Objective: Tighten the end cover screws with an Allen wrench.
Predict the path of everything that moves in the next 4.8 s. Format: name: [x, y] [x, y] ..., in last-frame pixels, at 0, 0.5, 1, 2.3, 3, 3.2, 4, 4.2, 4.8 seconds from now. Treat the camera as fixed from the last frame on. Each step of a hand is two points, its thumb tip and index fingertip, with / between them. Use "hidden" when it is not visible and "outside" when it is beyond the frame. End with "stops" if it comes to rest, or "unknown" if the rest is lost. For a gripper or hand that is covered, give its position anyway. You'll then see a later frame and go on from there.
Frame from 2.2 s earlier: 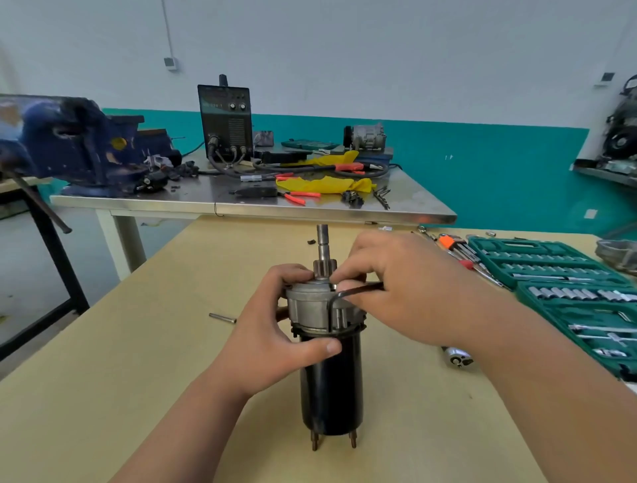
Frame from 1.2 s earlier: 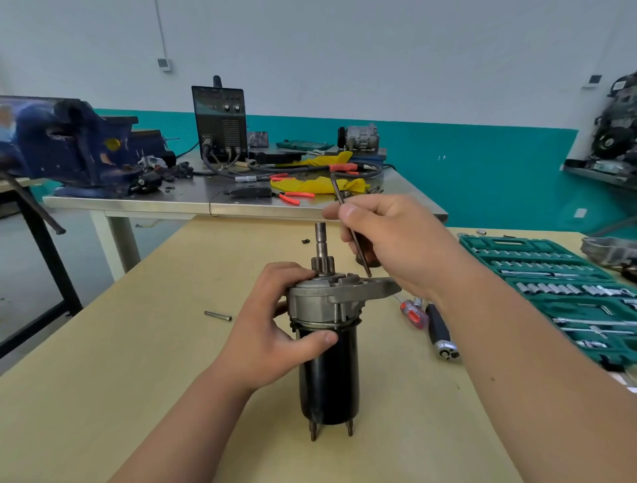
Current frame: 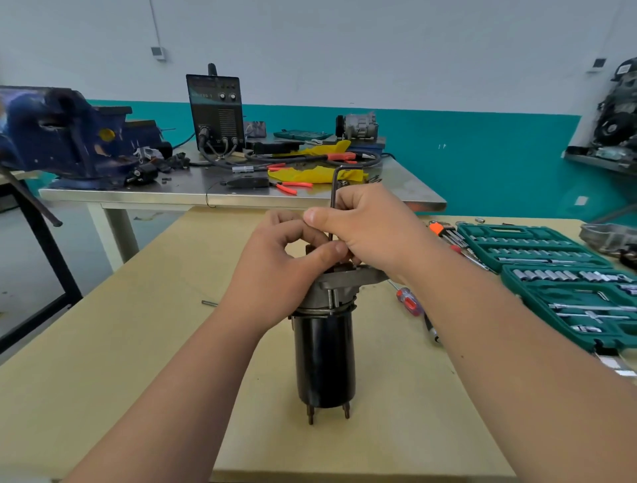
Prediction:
black L-shaped Allen wrench: [332, 204] [332, 204] [327, 206] [318, 209] [330, 209] [322, 211] [329, 214] [327, 214] [345, 235]
long socket-head screw: [330, 294] [333, 294] [332, 295] [331, 296] [331, 298] [331, 298] [329, 306] [324, 305] [310, 308]
left hand: [343, 246]/[331, 253] [338, 239]/[336, 249] [339, 239]/[331, 254] [327, 235]/[337, 251] [331, 236]/[343, 261] [330, 235]/[340, 262] [335, 241]/[336, 275] [330, 242]/[332, 274] [333, 369]/[318, 273]
right hand: [302, 207]/[332, 226] [310, 209]/[334, 222] [307, 207]/[327, 222] [325, 169]/[299, 165] [319, 168]/[298, 173] [308, 173]/[283, 179] [337, 158]/[308, 178] [339, 164]/[302, 174] [384, 183]/[353, 187]

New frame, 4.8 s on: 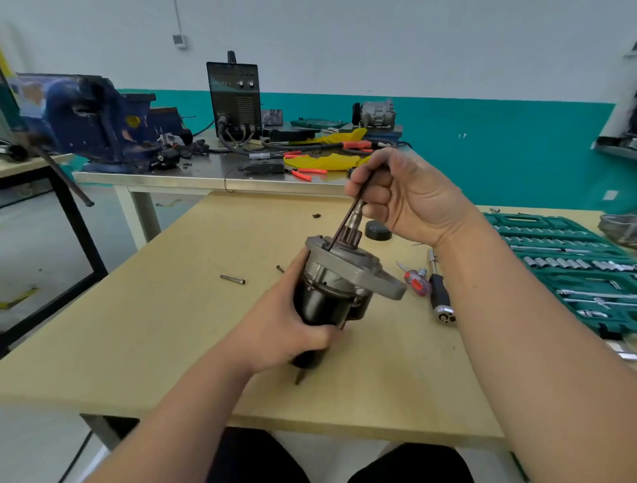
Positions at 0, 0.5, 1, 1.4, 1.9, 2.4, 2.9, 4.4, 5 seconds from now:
black and silver starter motor: [331, 297] [334, 293] [336, 297] [333, 289] [341, 298] [360, 292] [367, 296] [404, 304] [398, 309]
black L-shaped Allen wrench: [353, 207] [357, 203] [444, 198] [395, 272] [389, 288] [412, 271] [418, 270] [433, 235] [439, 210]
long socket-head screw: [320, 272] [312, 269] hidden hidden hidden hidden hidden [400, 289] [403, 291]
left hand: [340, 335]/[329, 248] [346, 328]/[334, 259] [347, 327]/[327, 270] [345, 306]/[332, 274] [366, 313]/[343, 267] [389, 328]/[323, 233] [400, 341]/[331, 226] [427, 319]/[413, 253] [423, 318]/[402, 252]
right hand: [390, 157]/[362, 163] [358, 143]/[375, 175] [453, 124]/[437, 147] [376, 201]/[346, 225] [383, 218]/[352, 234] [375, 168]/[363, 214] [374, 179]/[382, 217] [468, 150]/[448, 182] [420, 192]/[413, 204]

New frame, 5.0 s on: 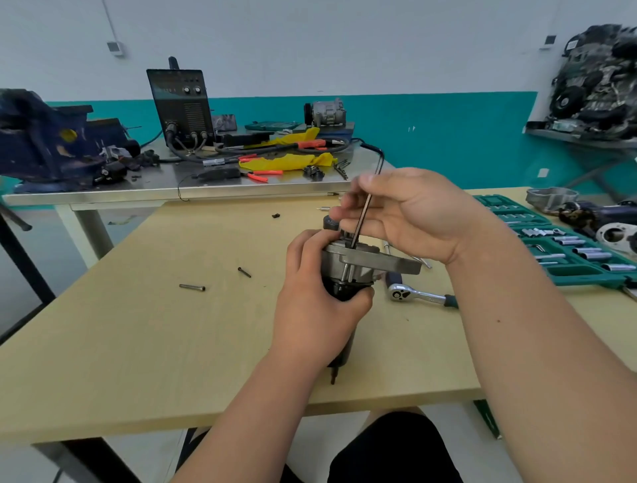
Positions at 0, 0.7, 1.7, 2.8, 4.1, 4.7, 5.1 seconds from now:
black L-shaped Allen wrench: [369, 194] [343, 195] [342, 191] [341, 192] [344, 193] [340, 195] [359, 191]
long socket-head screw: [346, 271] [342, 271] [333, 271] [336, 271] [335, 273] [353, 274] [342, 273]
left hand: [370, 294]/[343, 236] [369, 289]/[336, 236] [362, 289]/[323, 239] [363, 288]/[327, 239] [364, 289]/[326, 238] [377, 292]/[344, 234] [373, 291]/[336, 238]
right hand: [351, 180]/[346, 191] [335, 197]/[333, 204] [321, 203]/[343, 219] [337, 209]/[324, 212] [333, 206]/[339, 233] [339, 212]/[324, 198] [351, 207]/[344, 205]

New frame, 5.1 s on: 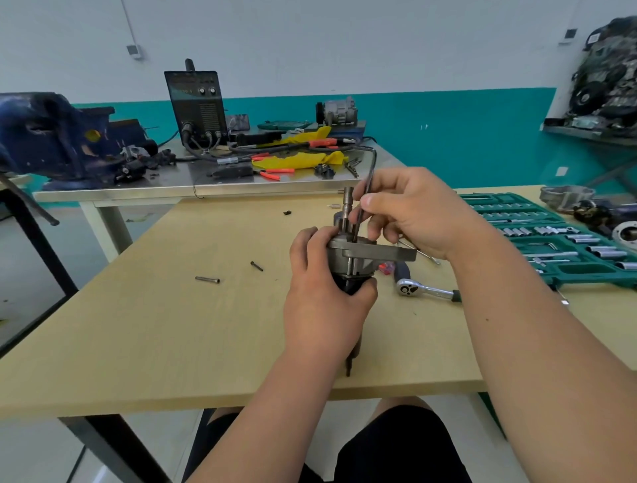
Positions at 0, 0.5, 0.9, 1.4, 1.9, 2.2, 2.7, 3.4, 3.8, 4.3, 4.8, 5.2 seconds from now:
black and silver starter motor: [350, 283] [341, 284] [345, 283] [354, 286] [317, 252] [301, 256] [298, 258] [304, 256] [295, 261] [296, 262] [307, 260] [307, 257]
black L-shaped Allen wrench: [367, 187] [341, 188] [348, 189] [349, 193] [298, 176] [324, 173] [324, 168] [338, 165] [318, 170] [315, 172] [335, 167] [333, 164]
long socket-head screw: [207, 279] [207, 279] [207, 279] [207, 279] [207, 279] [207, 279] [223, 258] [264, 206] [270, 200] [279, 220] [299, 215] [312, 231]
left hand: [380, 283]/[344, 231] [369, 283]/[331, 233] [373, 282]/[335, 230] [372, 283]/[337, 233] [338, 257]/[300, 223] [256, 251]/[218, 217] [218, 276]/[218, 275] [266, 166]/[273, 179] [273, 163]/[276, 170] [287, 195]/[289, 197] [295, 203]/[301, 207] [297, 263]/[285, 217]
right hand: [360, 202]/[352, 201] [338, 202]/[329, 209] [340, 198]/[348, 223] [351, 195]/[346, 216] [277, 175]/[294, 188] [306, 170]/[300, 183] [298, 164]/[294, 184] [310, 165]/[307, 184] [290, 165]/[289, 184] [286, 171]/[287, 189] [305, 168]/[304, 185] [307, 172]/[300, 187]

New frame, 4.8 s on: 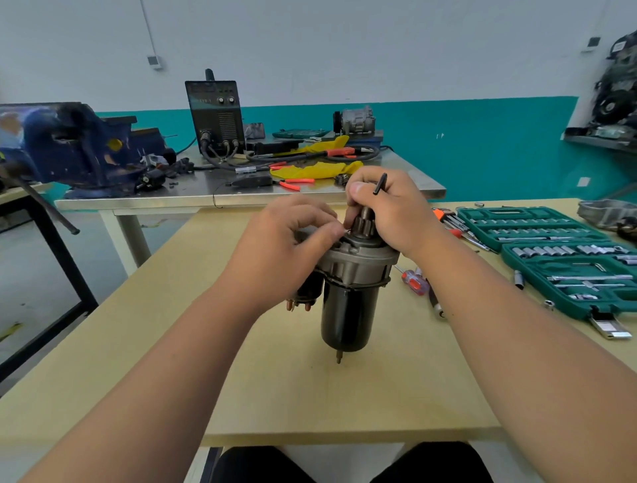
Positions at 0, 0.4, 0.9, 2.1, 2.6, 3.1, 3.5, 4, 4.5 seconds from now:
black and silver starter motor: [347, 285] [347, 280] [356, 286] [348, 279] [345, 281] [343, 280] [359, 279] [365, 304] [367, 290]
black L-shaped Allen wrench: [381, 184] [377, 180] [396, 189] [374, 287] [394, 279] [381, 288] [372, 211] [354, 235] [387, 227]
long socket-head screw: [343, 237] [445, 259] stops
left hand: [339, 223]/[347, 228] [338, 288]/[322, 236] [352, 286]/[352, 224] [335, 271]/[335, 224] [329, 272]/[324, 233] [326, 267]/[324, 224] [343, 270]/[335, 234] [353, 299]/[301, 250] [366, 274]/[344, 249]
right hand: [347, 185]/[346, 202] [347, 188]/[339, 205] [369, 180]/[370, 164] [354, 266]/[352, 216] [359, 272]/[355, 216] [356, 266]/[355, 221] [345, 208]/[345, 220] [334, 225]/[341, 256] [371, 201]/[354, 226]

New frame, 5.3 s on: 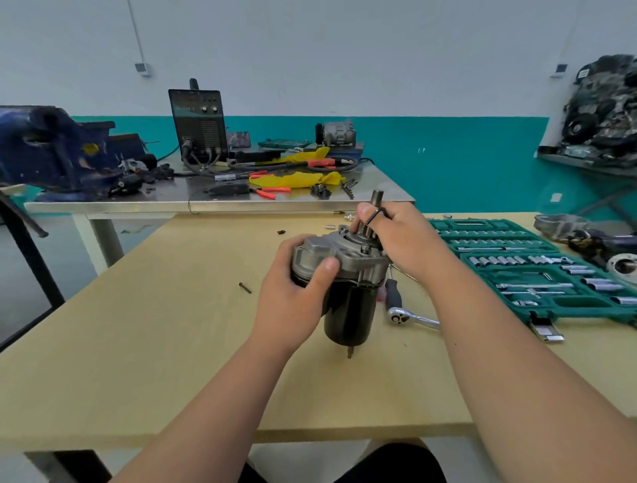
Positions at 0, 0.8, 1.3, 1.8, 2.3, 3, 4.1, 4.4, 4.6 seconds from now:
black and silver starter motor: [345, 282] [347, 279] [344, 286] [341, 288] [356, 291] [358, 300] [352, 295] stops
black L-shaped Allen wrench: [377, 213] [385, 183] [381, 195] [375, 195] [384, 199] [392, 193] [381, 195] [373, 199] [364, 198]
long socket-head screw: [363, 259] [363, 259] [363, 259] [355, 270] [378, 267] hidden hidden hidden hidden
left hand: [335, 263]/[321, 235] [322, 253]/[320, 228] [317, 270]/[313, 242] [314, 270]/[312, 241] [347, 240]/[339, 235] [381, 246]/[377, 247] [365, 237]/[372, 242] [364, 236]/[359, 244] [358, 235]/[361, 238]
right hand: [358, 200]/[350, 230] [374, 170]/[355, 178] [384, 185]/[364, 184] [376, 187]/[358, 190] [366, 187]/[372, 200] [372, 194]/[388, 207] [371, 198]/[360, 202] [352, 199]/[373, 217] [350, 191]/[349, 201]

